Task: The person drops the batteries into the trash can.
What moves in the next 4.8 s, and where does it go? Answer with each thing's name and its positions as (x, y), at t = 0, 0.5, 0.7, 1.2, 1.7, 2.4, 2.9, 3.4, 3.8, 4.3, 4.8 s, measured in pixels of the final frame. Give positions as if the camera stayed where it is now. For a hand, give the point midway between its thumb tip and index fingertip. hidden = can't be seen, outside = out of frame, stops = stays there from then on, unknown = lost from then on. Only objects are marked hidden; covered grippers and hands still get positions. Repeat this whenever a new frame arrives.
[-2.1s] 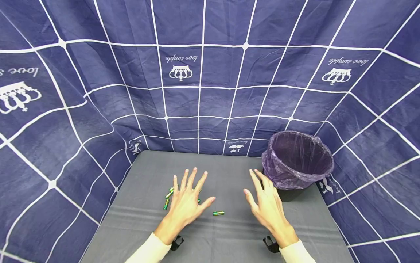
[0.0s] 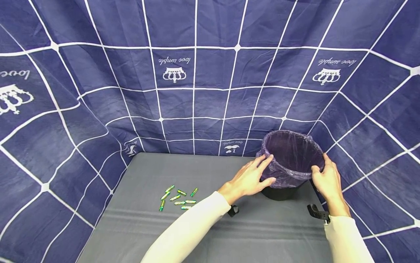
black trash can with purple liner: (290, 164) (285, 164) (280, 164) (270, 165) (261, 166) (246, 168) (236, 168) (236, 168) (239, 170) (240, 175) (240, 174)
left hand: (273, 169) (267, 169) (262, 169) (251, 171) (241, 173) (223, 174) (212, 175) (212, 175) (214, 177) (214, 182) (214, 184)
right hand: (323, 160) (319, 161) (315, 161) (303, 161) (292, 162) (274, 163) (264, 163) (263, 162) (268, 164) (270, 170) (265, 155)

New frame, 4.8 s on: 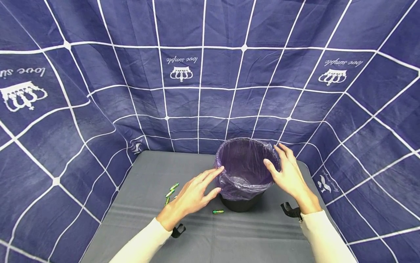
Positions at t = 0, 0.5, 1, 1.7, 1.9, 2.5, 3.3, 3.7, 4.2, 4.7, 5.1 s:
green and gold battery: (167, 201) (167, 201) (167, 201) hidden hidden hidden (167, 198) (170, 190) (185, 173) (206, 155) (223, 147)
left hand: (220, 182) (219, 183) (212, 182) (184, 184) (177, 186) (167, 194) (163, 199) (167, 190) (182, 174) (204, 156) (221, 148)
right hand: (270, 155) (259, 153) stops

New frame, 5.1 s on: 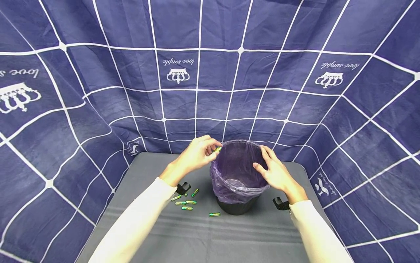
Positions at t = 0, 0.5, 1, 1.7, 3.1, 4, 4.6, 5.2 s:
green and gold battery: (218, 149) (234, 141) (240, 140) hidden hidden (233, 184) stops
green and gold battery: (171, 188) (171, 188) (171, 188) (171, 188) (171, 188) (173, 187) (173, 186) (176, 180)
left hand: (217, 150) (234, 142) (240, 140) (224, 144) (179, 173) (171, 189) (171, 189) (174, 182)

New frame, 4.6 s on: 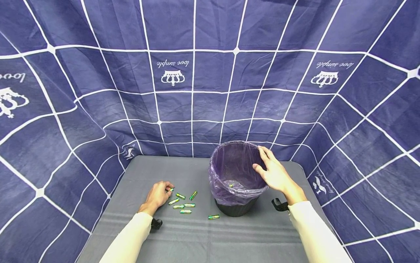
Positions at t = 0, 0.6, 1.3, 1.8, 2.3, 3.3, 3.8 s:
green and gold battery: (171, 189) (173, 183) (181, 171) (191, 159) (205, 150) (227, 139) (236, 134)
left hand: (168, 193) (171, 185) (178, 173) (190, 161) (204, 153) (228, 141) (238, 136)

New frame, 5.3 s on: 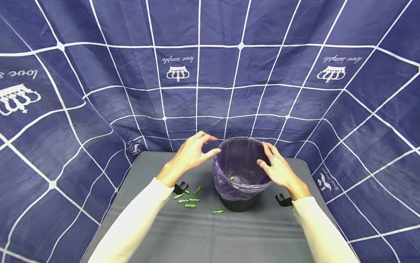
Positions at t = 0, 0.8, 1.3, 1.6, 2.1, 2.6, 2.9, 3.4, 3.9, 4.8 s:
green and gold battery: (170, 194) (170, 194) (170, 194) (170, 194) (170, 194) (173, 195) (173, 195) (172, 196) (171, 196) (179, 187)
left hand: (216, 146) (189, 172) (177, 186) (172, 191) (169, 199) (170, 199) (170, 199) (170, 199) (169, 200) (176, 190)

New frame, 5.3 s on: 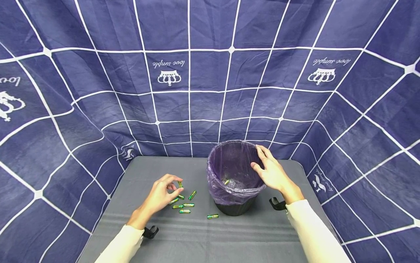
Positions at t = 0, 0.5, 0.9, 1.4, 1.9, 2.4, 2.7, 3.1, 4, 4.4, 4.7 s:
green and gold battery: (180, 185) (189, 177) (197, 172) (206, 164) (221, 147) (233, 136) (237, 134) (231, 186) hidden hidden hidden
left hand: (178, 188) (188, 181) (196, 175) (205, 167) (222, 149) (234, 138) (238, 137) (232, 143) (213, 159) (208, 165) (202, 171)

